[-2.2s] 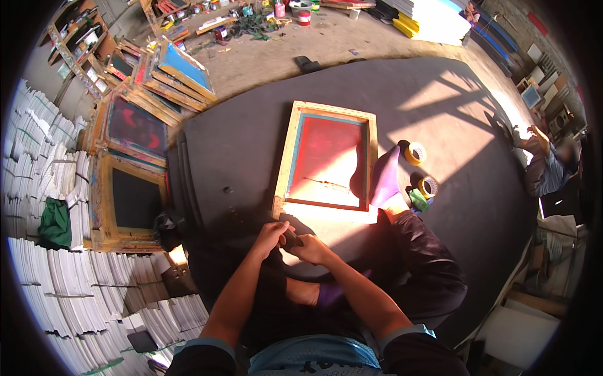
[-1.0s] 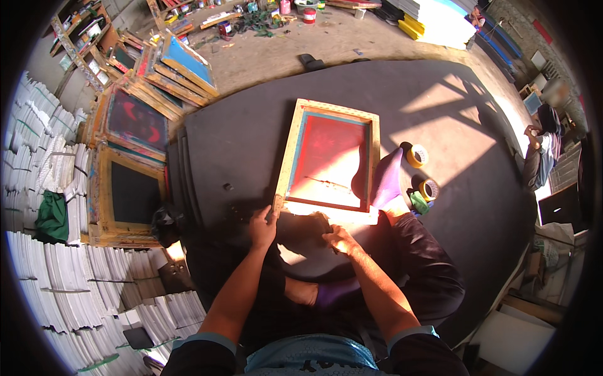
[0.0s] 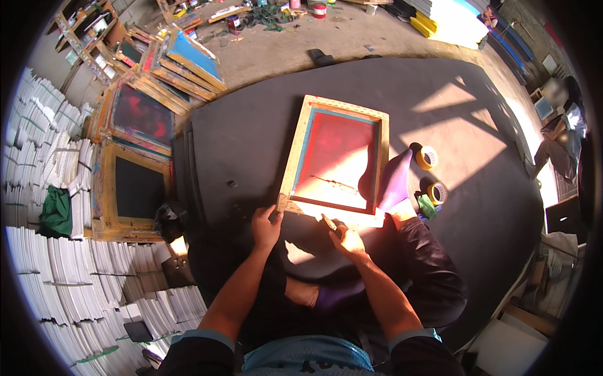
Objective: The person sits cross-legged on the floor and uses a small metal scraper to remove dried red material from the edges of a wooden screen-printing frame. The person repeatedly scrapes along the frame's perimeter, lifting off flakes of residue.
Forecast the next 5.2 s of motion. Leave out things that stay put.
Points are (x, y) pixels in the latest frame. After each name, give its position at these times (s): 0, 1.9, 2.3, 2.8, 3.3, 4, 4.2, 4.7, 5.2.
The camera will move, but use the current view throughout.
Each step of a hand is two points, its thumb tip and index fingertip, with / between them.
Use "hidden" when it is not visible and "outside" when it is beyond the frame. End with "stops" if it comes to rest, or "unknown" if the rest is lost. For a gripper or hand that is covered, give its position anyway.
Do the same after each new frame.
dark metal pliers-like hand tool: (333, 227) (338, 231) (340, 222) (334, 223) (309, 233) (326, 231) (327, 229) (329, 224) (331, 221)
left hand: (280, 211)/(273, 201) (281, 213)/(275, 207) (286, 210)/(280, 205) (283, 214)/(277, 207) (298, 220)/(299, 221) (251, 199)/(253, 206) (259, 201)/(261, 207) (282, 211)/(277, 212) (282, 211)/(277, 211)
right hand: (328, 232)/(333, 227) (331, 229)/(335, 235) (333, 231)/(339, 232) (333, 229)/(339, 230) (306, 243)/(313, 241) (318, 232)/(321, 235) (319, 230)/(323, 235) (324, 229)/(330, 218) (327, 227)/(335, 219)

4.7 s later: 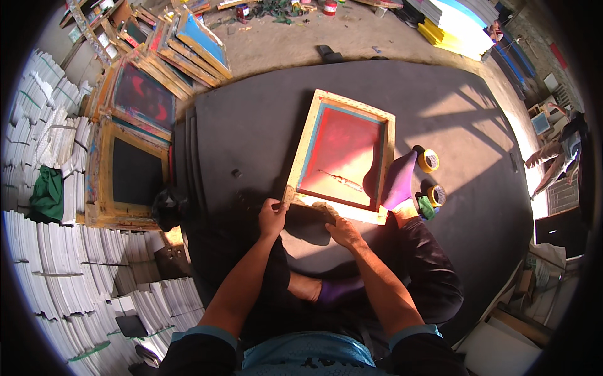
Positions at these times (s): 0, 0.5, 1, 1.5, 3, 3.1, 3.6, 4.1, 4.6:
dark metal pliers-like hand tool: (331, 219) (333, 216) (331, 219) (333, 217) (296, 224) (319, 222) (334, 217) stops
left hand: (284, 204)/(279, 205) (284, 203)/(279, 203) (282, 205)/(277, 205) (283, 203)/(278, 203) (258, 197)/(255, 199) (272, 199)/(265, 197) (295, 211)/(284, 197) (298, 209)/(287, 201) (294, 207)/(285, 203)
right hand: (326, 224)/(332, 213) (329, 221)/(337, 215) (330, 222)/(333, 215) (330, 222)/(334, 215) (288, 225)/(288, 225) (313, 229)/(317, 227) (334, 224)/(341, 221) (331, 220)/(341, 221) (328, 224)/(336, 226)

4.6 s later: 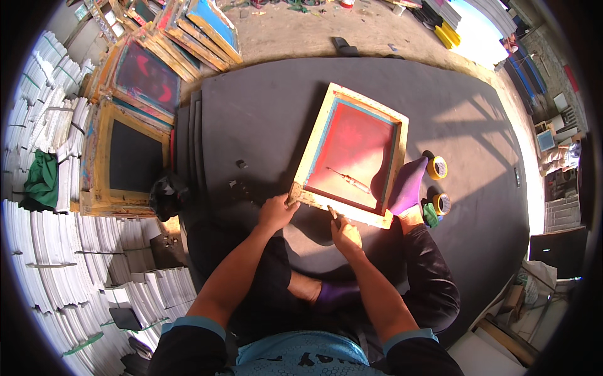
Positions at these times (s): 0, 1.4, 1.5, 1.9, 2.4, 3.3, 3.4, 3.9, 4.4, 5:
dark metal pliers-like hand tool: (335, 218) (278, 207) (277, 206) (276, 207) (330, 224) (340, 217) (339, 216) (334, 216) (324, 219) (273, 205)
left hand: (299, 203)/(289, 198) (264, 186)/(272, 185) (265, 185)/(272, 185) (268, 189)/(270, 189) (278, 186)/(269, 193) (295, 199)/(285, 199) (294, 199)/(284, 198) (293, 201)/(283, 201) (292, 199)/(283, 200) (262, 181)/(269, 186)
right hand: (332, 222)/(339, 225) (268, 206)/(271, 212) (267, 206)/(270, 213) (268, 215)/(271, 218) (324, 228)/(324, 228) (338, 223)/(342, 227) (334, 223)/(338, 231) (332, 221)/(335, 229) (318, 225)/(324, 225) (270, 210)/(268, 210)

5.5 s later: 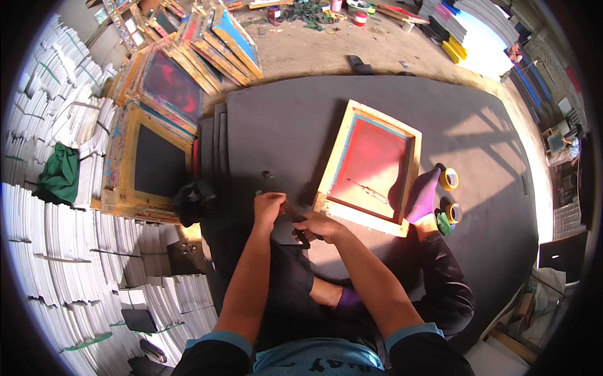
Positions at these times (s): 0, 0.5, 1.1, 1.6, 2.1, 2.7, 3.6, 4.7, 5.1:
dark metal pliers-like hand tool: (297, 222) (349, 232) (350, 227) (352, 226) (353, 224) (348, 226) (300, 216) (356, 228) (357, 224)
left hand: (284, 196)/(284, 194) (309, 208)/(301, 201) (315, 211)/(308, 205) (317, 211)/(309, 205) (318, 210)/(309, 204) (315, 211)/(308, 207) (287, 196)/(292, 199) (306, 199)/(299, 200) (312, 205)/(306, 207)
right hand: (294, 223)/(294, 225) (343, 236)/(347, 244) (346, 233)/(351, 238) (348, 228)/(356, 240) (351, 229)/(359, 228) (349, 231)/(351, 229) (296, 216)/(293, 215) (355, 238)/(360, 234) (362, 232)/(365, 230)

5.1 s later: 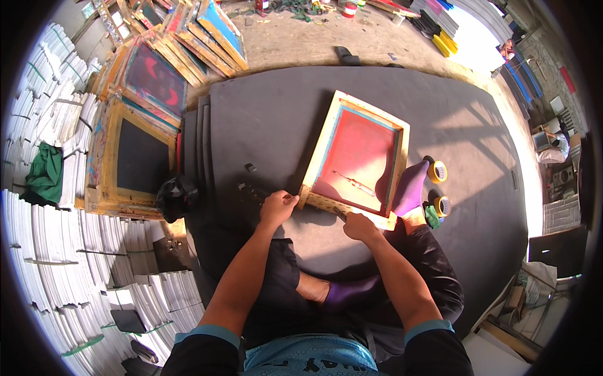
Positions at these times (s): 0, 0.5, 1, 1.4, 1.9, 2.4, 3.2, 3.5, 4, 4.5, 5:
dark metal pliers-like hand tool: (343, 217) (340, 215) (340, 218) (335, 220) (296, 219) (286, 219) (337, 221) (338, 218) stops
left hand: (297, 198)/(291, 200) (300, 197)/(293, 199) (304, 199)/(296, 201) (299, 198)/(292, 201) (290, 196)/(293, 199) (274, 197)/(274, 201) (295, 204)/(286, 208) (298, 201)/(289, 204) (301, 203)/(290, 206) (299, 204)/(289, 204) (305, 205)/(291, 208)
right hand: (349, 225)/(351, 222) (345, 222)/(347, 221) (341, 222)/(331, 209) (332, 224)/(339, 220) (291, 219)/(291, 222) (283, 223)/(285, 225) (334, 225)/(336, 230) (337, 226)/(338, 224) (332, 231)/(337, 219) (333, 222)/(338, 219) (333, 222)/(340, 223)

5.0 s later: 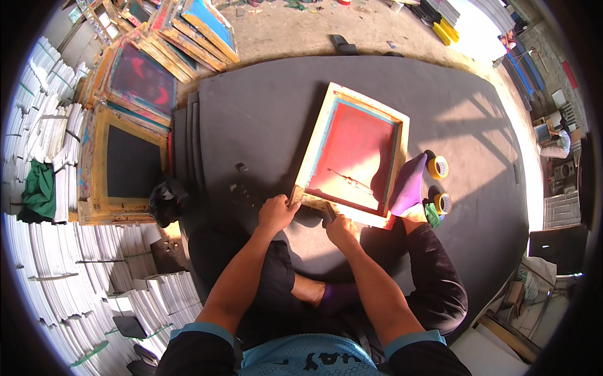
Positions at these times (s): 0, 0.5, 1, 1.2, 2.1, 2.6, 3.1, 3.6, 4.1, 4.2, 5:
dark metal pliers-like hand tool: (332, 213) (331, 209) (298, 217) (277, 213) (275, 216) (294, 224) (336, 216) (334, 212) (329, 215) (329, 214) (304, 222)
left hand: (299, 204)/(286, 206) (296, 202)/(286, 200) (286, 193)/(287, 200) (268, 191)/(272, 197) (270, 198)/(262, 202) (281, 197)/(269, 202) (297, 203)/(285, 204) (302, 204)/(290, 204) (299, 202)/(289, 205) (298, 202)/(289, 205) (294, 200)/(294, 205)
right hand: (330, 221)/(337, 221) (330, 219)/(333, 214) (292, 222)/(293, 221) (274, 217)/(270, 214) (275, 226)/(281, 222) (290, 228)/(295, 228) (331, 224)/(335, 228) (328, 222)/(333, 215) (328, 227)/(330, 219) (327, 226)/(329, 219) (299, 227)/(298, 226)

